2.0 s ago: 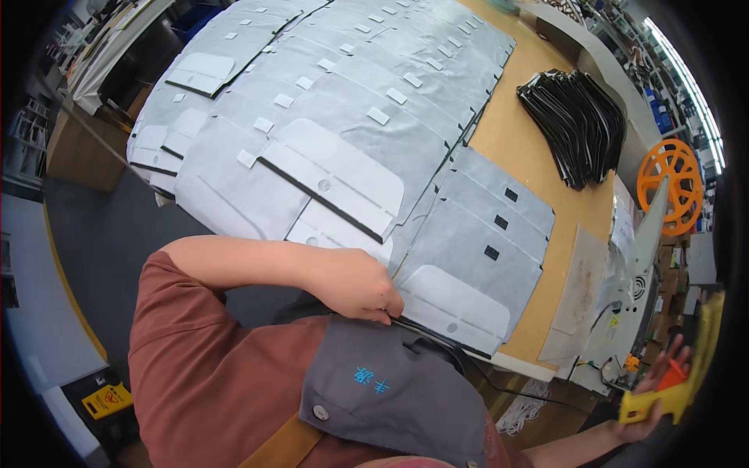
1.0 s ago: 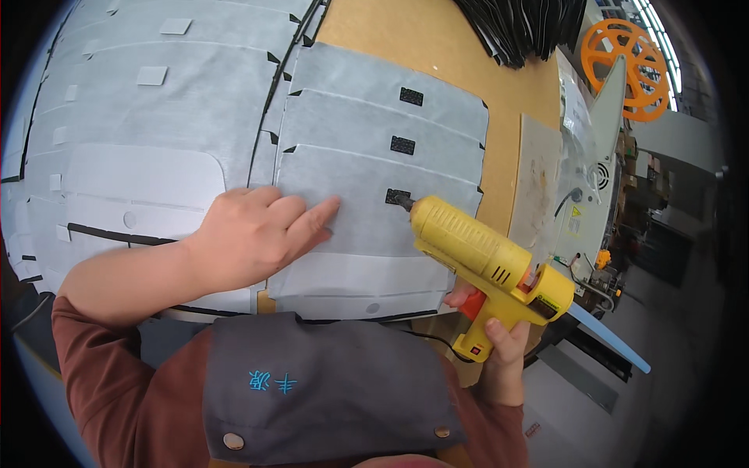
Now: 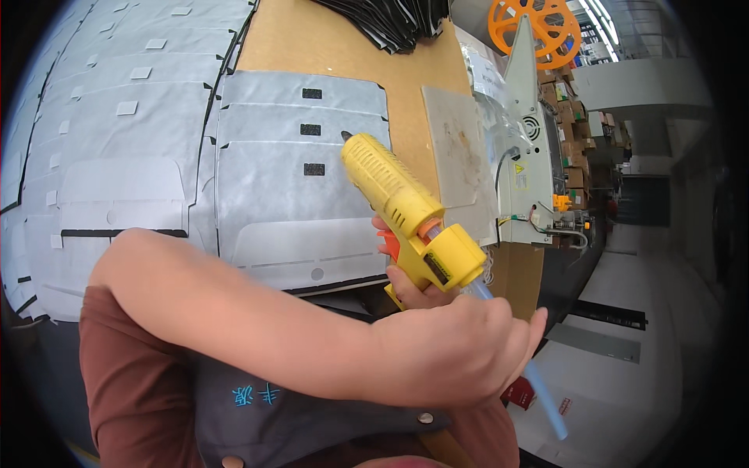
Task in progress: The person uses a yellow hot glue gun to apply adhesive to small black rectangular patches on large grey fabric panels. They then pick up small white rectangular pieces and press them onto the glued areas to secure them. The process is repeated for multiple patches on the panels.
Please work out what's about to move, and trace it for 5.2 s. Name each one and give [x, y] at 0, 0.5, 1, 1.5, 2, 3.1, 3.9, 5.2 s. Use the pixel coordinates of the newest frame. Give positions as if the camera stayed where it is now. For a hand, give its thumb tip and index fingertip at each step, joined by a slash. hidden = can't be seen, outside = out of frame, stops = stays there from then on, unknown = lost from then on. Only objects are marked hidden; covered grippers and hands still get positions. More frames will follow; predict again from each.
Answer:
yellow hot glue gun: [407, 216] [436, 228] [410, 215] [406, 215] [403, 219] [403, 214] [412, 216] [406, 213]
left hand: [483, 344]/[522, 314] [453, 340]/[494, 323] [263, 232]/[287, 210] [264, 229]/[286, 206] stops
right hand: [390, 270]/[399, 215] [415, 260]/[410, 223] [414, 261]/[406, 220] [410, 261]/[398, 218] [407, 265]/[397, 218] [406, 258]/[396, 217] [415, 254]/[406, 217] [411, 251]/[400, 216]

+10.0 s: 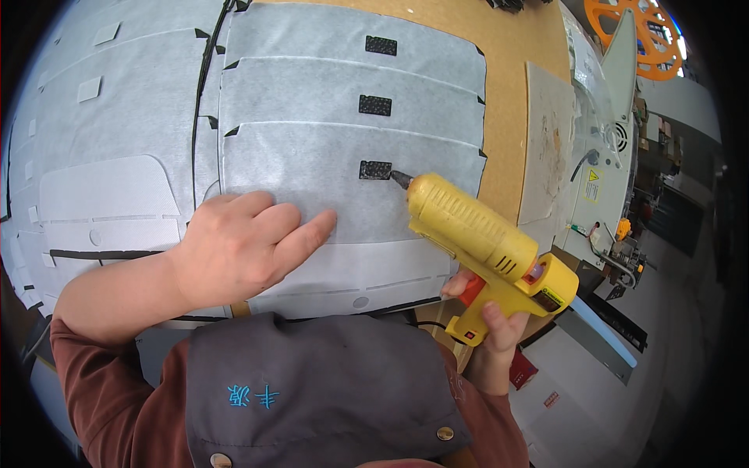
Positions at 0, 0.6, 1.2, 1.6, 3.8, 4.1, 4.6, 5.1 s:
yellow hot glue gun: [494, 257] [491, 250] [476, 251] [490, 248] [485, 260] [489, 249] [489, 247] [568, 221]
right hand: [488, 304]/[483, 247] [486, 298]/[482, 241] [473, 302]/[473, 241] [484, 299]/[482, 243] [482, 305]/[480, 247] [479, 299]/[484, 241] [483, 295]/[482, 239] [568, 239]/[555, 213]

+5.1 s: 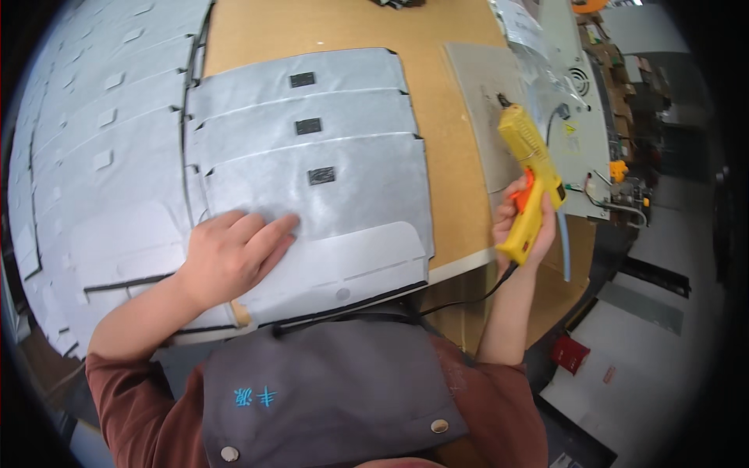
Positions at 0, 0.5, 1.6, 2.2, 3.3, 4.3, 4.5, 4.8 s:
yellow hot glue gun: [536, 175] [522, 167] stops
bunch of small white rectangular pieces: hidden [249, 274] [287, 268] [278, 268] hidden hidden hidden hidden
small white rectangular piece: hidden hidden [303, 282] [339, 264] [311, 264] [324, 179] stops
left hand: [281, 239]/[291, 217] [258, 307]/[276, 210] [283, 261]/[314, 212] [320, 265]/[309, 271] [302, 275]/[295, 273] [285, 196]/[294, 181] [286, 202]/[307, 180] [284, 205]/[312, 179]
right hand: [548, 195]/[526, 174] [531, 183]/[513, 193] [329, 282]/[322, 270] [348, 271]/[348, 254] [346, 252]/[349, 244] [340, 183]/[352, 186] [340, 181]/[353, 184] [352, 181]/[357, 172]

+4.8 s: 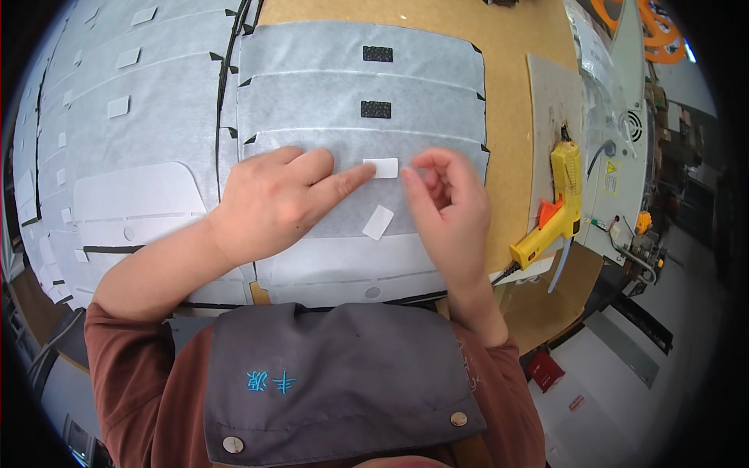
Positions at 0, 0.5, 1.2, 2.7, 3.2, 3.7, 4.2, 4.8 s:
yellow hot glue gun: [565, 200] [565, 200] [565, 200] [565, 200] [554, 184] [613, 214] [716, 276] [638, 182]
bunch of small white rectangular pieces: hidden hidden hidden [334, 294] [320, 303] hidden hidden hidden
small white rectangular piece: [378, 222] [378, 222] [378, 222] [351, 295] hidden hidden hidden hidden
left hand: [328, 187]/[367, 167] [324, 192]/[369, 169] [326, 187]/[368, 171] [350, 270]/[352, 282] [340, 279]/[363, 275] [360, 318]/[366, 295] [292, 356]/[281, 338] [277, 265]/[274, 247]
right hand: [408, 177]/[416, 168] [418, 206]/[392, 176] [418, 200]/[388, 167] [522, 205]/[538, 193] [523, 207]/[542, 212] [590, 233]/[594, 213] unknown

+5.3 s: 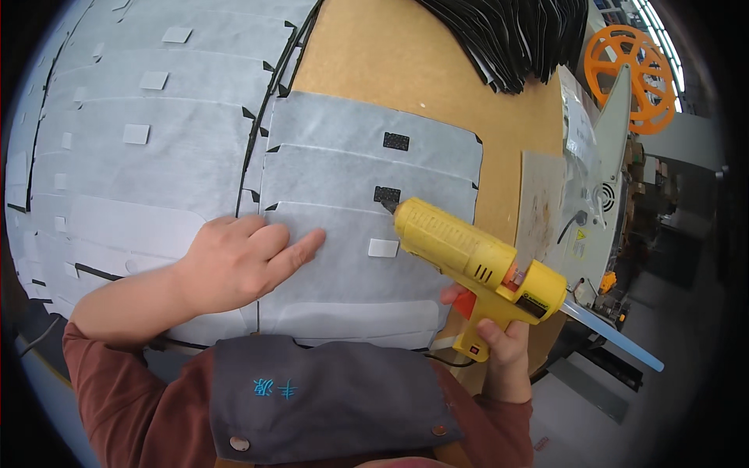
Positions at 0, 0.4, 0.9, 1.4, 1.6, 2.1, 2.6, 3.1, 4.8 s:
left hand: [286, 254]/[316, 234] [279, 257]/[315, 235] [275, 262]/[315, 236] [274, 263]/[312, 236] [274, 263]/[312, 236] [276, 259]/[315, 236] [273, 263]/[314, 235] [278, 257]/[312, 236] [269, 262]/[316, 235]
right hand: [479, 326]/[477, 267] [484, 320]/[480, 265] [478, 319]/[479, 262] [475, 321]/[475, 267] [474, 321]/[476, 266] [478, 317]/[475, 266] [479, 306]/[473, 262] [487, 306]/[482, 262] [484, 311]/[477, 267]

